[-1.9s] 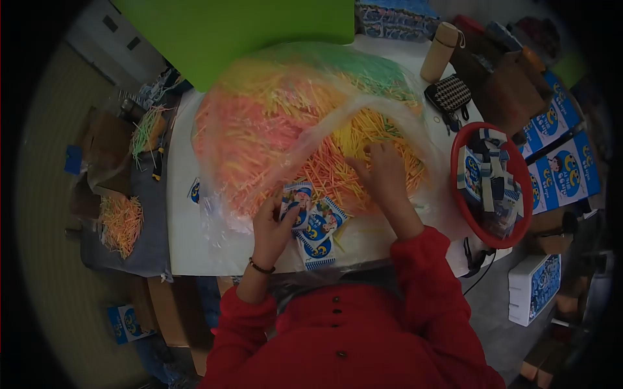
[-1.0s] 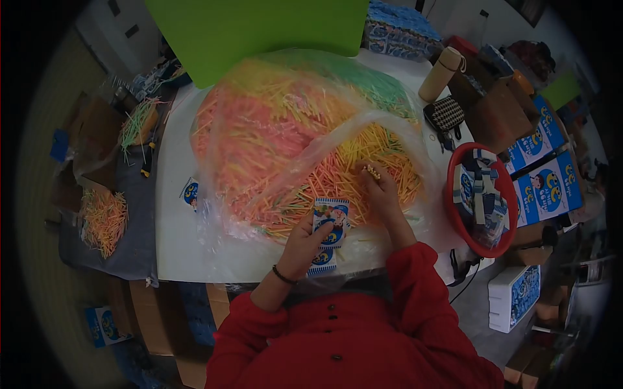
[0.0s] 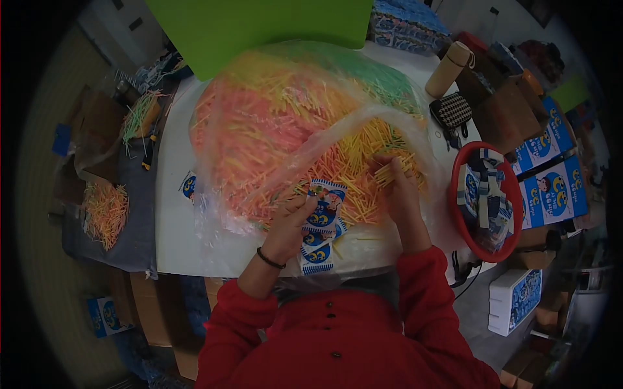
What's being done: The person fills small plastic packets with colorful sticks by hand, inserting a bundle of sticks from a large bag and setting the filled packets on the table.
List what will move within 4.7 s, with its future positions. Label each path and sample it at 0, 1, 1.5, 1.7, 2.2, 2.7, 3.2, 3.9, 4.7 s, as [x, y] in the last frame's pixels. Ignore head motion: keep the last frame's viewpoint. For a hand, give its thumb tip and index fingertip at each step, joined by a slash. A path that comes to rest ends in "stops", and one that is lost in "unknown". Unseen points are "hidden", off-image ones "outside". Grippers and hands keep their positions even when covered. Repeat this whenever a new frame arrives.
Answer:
blue and white plastic packet: [325, 203] [329, 200] [316, 193] [261, 236] [217, 235] stops
blue and white plastic packet: [322, 233] [322, 233] [322, 233] [322, 233] [322, 233] [321, 226] [288, 189] [319, 219] [314, 213]
bundle of colorful sticks: [388, 172] [342, 190] [321, 193] hidden hidden hidden hidden hidden hidden
bundle of colorful sticks: hidden hidden hidden hidden hidden [372, 173] [387, 161] [382, 173] [377, 187]
left hand: [315, 200]/[325, 201] [324, 209]/[330, 193] [321, 207]/[321, 183] [267, 238]/[264, 225] [293, 232]/[280, 213] [313, 219]/[312, 206] [282, 190]/[290, 182] [308, 215]/[317, 212] [307, 212]/[316, 203]
right hand: [393, 160]/[379, 159] [331, 200]/[323, 197] [343, 193]/[347, 185] [339, 213]/[343, 204] [343, 162]/[357, 157] [363, 171]/[360, 161] [396, 146]/[388, 143] [364, 194]/[380, 192] [372, 188]/[370, 181]

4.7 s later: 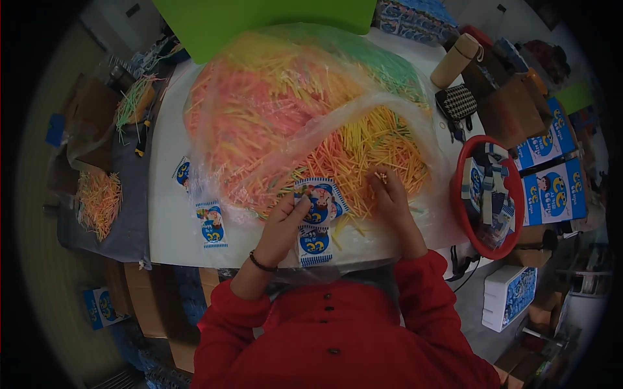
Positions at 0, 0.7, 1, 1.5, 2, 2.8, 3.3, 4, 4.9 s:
blue and white plastic packet: [314, 202] [316, 205] [304, 198] [306, 197] [309, 198] [319, 208] [320, 194] [221, 218] [219, 222]
blue and white plastic packet: [333, 204] [333, 204] [333, 204] [333, 204] [333, 204] [333, 204] [333, 204] [333, 204] [310, 188]
bundle of colorful sticks: [380, 176] [387, 174] [390, 173] [396, 167] [405, 167] [344, 187] [319, 189] hidden hidden
left hand: [307, 201]/[316, 192] [308, 201]/[318, 198] [296, 193]/[309, 186] [295, 192]/[308, 185] [299, 193]/[314, 191] [320, 212]/[325, 202] [315, 210]/[318, 188] [245, 215]/[231, 202] [300, 191]/[297, 179]
right hand: [374, 178]/[372, 170] [359, 199]/[372, 190] [381, 175]/[378, 168] [391, 164]/[386, 160] [398, 163]/[390, 163] [333, 195]/[330, 196] [337, 197]/[336, 182] [389, 204]/[394, 190] [369, 181]/[370, 170]

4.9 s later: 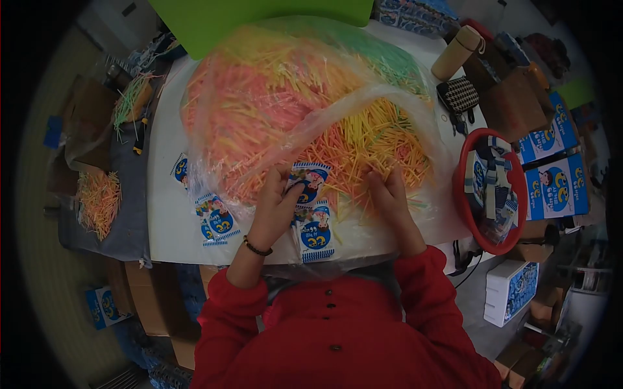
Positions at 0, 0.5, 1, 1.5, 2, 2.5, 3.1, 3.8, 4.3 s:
blue and white plastic packet: [308, 183] [295, 172] [304, 185] [305, 163] [317, 189] [317, 195] [325, 187] [307, 205] [230, 217]
blue and white plastic packet: hidden hidden [325, 189] [335, 210] stops
bundle of colorful sticks: [379, 172] [393, 167] [389, 173] [393, 177] [391, 169] [354, 168] [335, 177] hidden hidden
left hand: [299, 185]/[296, 173] [293, 177]/[301, 169] [310, 182]/[315, 176] [313, 172]/[306, 167] [314, 192]/[321, 185] [323, 199]/[330, 191] [327, 189]/[336, 174] [315, 211]/[317, 194] [237, 216]/[224, 198]
right hand: [370, 175]/[371, 164] [397, 161]/[391, 150] [373, 178]/[370, 163] [384, 175]/[384, 168] [406, 154]/[394, 152] [352, 166]/[336, 168] [330, 196]/[320, 169] [320, 204]/[314, 184] [393, 162]/[389, 142]

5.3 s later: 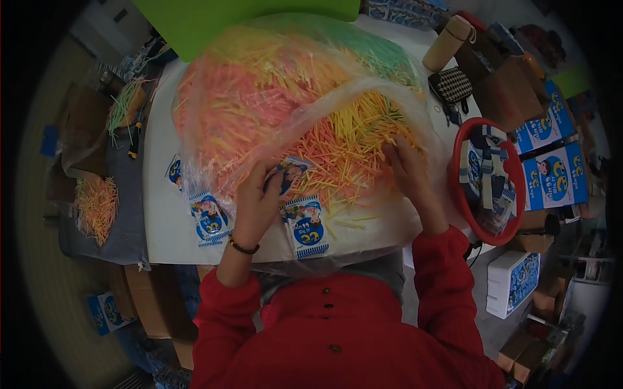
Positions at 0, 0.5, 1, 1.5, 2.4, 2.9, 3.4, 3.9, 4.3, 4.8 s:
blue and white plastic packet: [289, 175] [294, 199] [290, 199] [300, 190] [304, 196] [304, 189] [209, 216] [215, 225] stops
blue and white plastic packet: [307, 227] [307, 227] [307, 227] [307, 227] [307, 227] [307, 227] [307, 227] [307, 227] [291, 218] [279, 209]
bundle of colorful sticks: hidden hidden [358, 165] [366, 161] [328, 177] [311, 179] hidden hidden hidden hidden
bundle of colorful sticks: hidden hidden hidden hidden hidden hidden hidden hidden [374, 136] [366, 162]
left hand: [284, 180]/[283, 168] [289, 202]/[289, 182] [285, 194]/[285, 175] [288, 181]/[298, 169] [307, 204]/[309, 194] [300, 191]/[307, 180] [219, 219]/[202, 203] [301, 226]/[278, 222] [291, 218]/[271, 218] [281, 207]/[277, 198]
right hand: [385, 150]/[385, 149] [347, 169]/[349, 155] [347, 165]/[344, 155] [373, 141]/[361, 143] [328, 175]/[320, 179] [319, 197]/[312, 154] [376, 143]/[378, 136] [346, 132]/[359, 126] [364, 141]/[362, 137] [362, 161]/[358, 155]

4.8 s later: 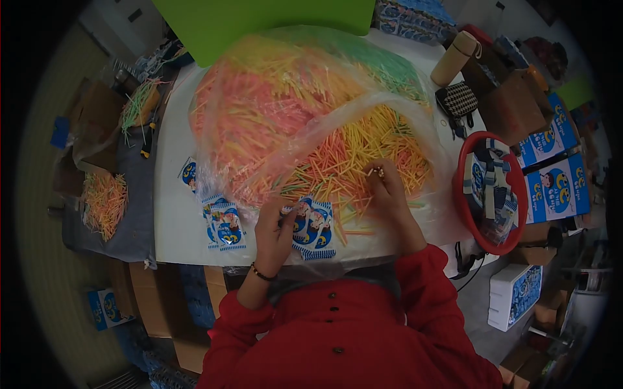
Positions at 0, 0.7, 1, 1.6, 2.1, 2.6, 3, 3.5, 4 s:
blue and white plastic packet: [292, 214] [296, 205] [289, 204] [310, 210] [314, 211] [309, 210] [321, 215] [324, 202] [237, 216]
bundle of colorful sticks: [376, 172] [375, 158] [374, 152] [389, 165] [385, 168] [345, 194] [346, 201] [329, 198] hidden
left hand: [294, 212]/[290, 203] [293, 203]/[300, 197] [286, 200]/[293, 195] [305, 206]/[311, 201] [312, 212]/[320, 204] [319, 222]/[325, 213] [322, 223]/[329, 212] [320, 215]/[327, 191] [244, 218]/[233, 207]
right hand: [372, 172]/[368, 166] [346, 169]/[362, 161] [367, 157]/[367, 155] [398, 157]/[392, 156] [379, 168]/[375, 167] [340, 198]/[337, 202] [339, 204]/[338, 208] [332, 211]/[329, 186] [393, 176]/[396, 174]

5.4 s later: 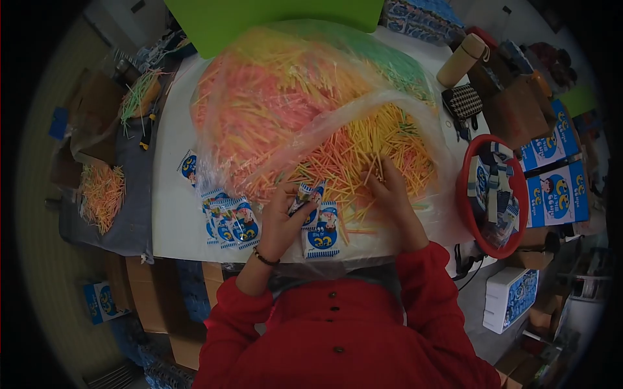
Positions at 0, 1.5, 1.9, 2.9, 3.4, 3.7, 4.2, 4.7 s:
blue and white plastic packet: [307, 202] [313, 183] [307, 186] [314, 213] [307, 215] [312, 222] stops
blue and white plastic packet: [313, 197] [335, 185] [346, 197] stops
bundle of colorful sticks: [376, 169] [381, 163] [396, 162] [396, 171] [367, 195] [356, 204] [347, 209] [337, 212]
left hand: [314, 203]/[304, 192] [302, 186]/[299, 163] [284, 178]/[290, 170] [307, 203]/[317, 192] [317, 216]/[320, 210] [321, 232]/[324, 223] [323, 236]/[326, 228] [324, 232]/[330, 216]
right hand: [370, 170]/[372, 156] [373, 166]/[371, 163] [407, 151]/[392, 150] [407, 158]/[392, 157] [371, 192]/[358, 196] [366, 199]/[350, 203] [343, 212]/[334, 220] [328, 227]/[318, 210]

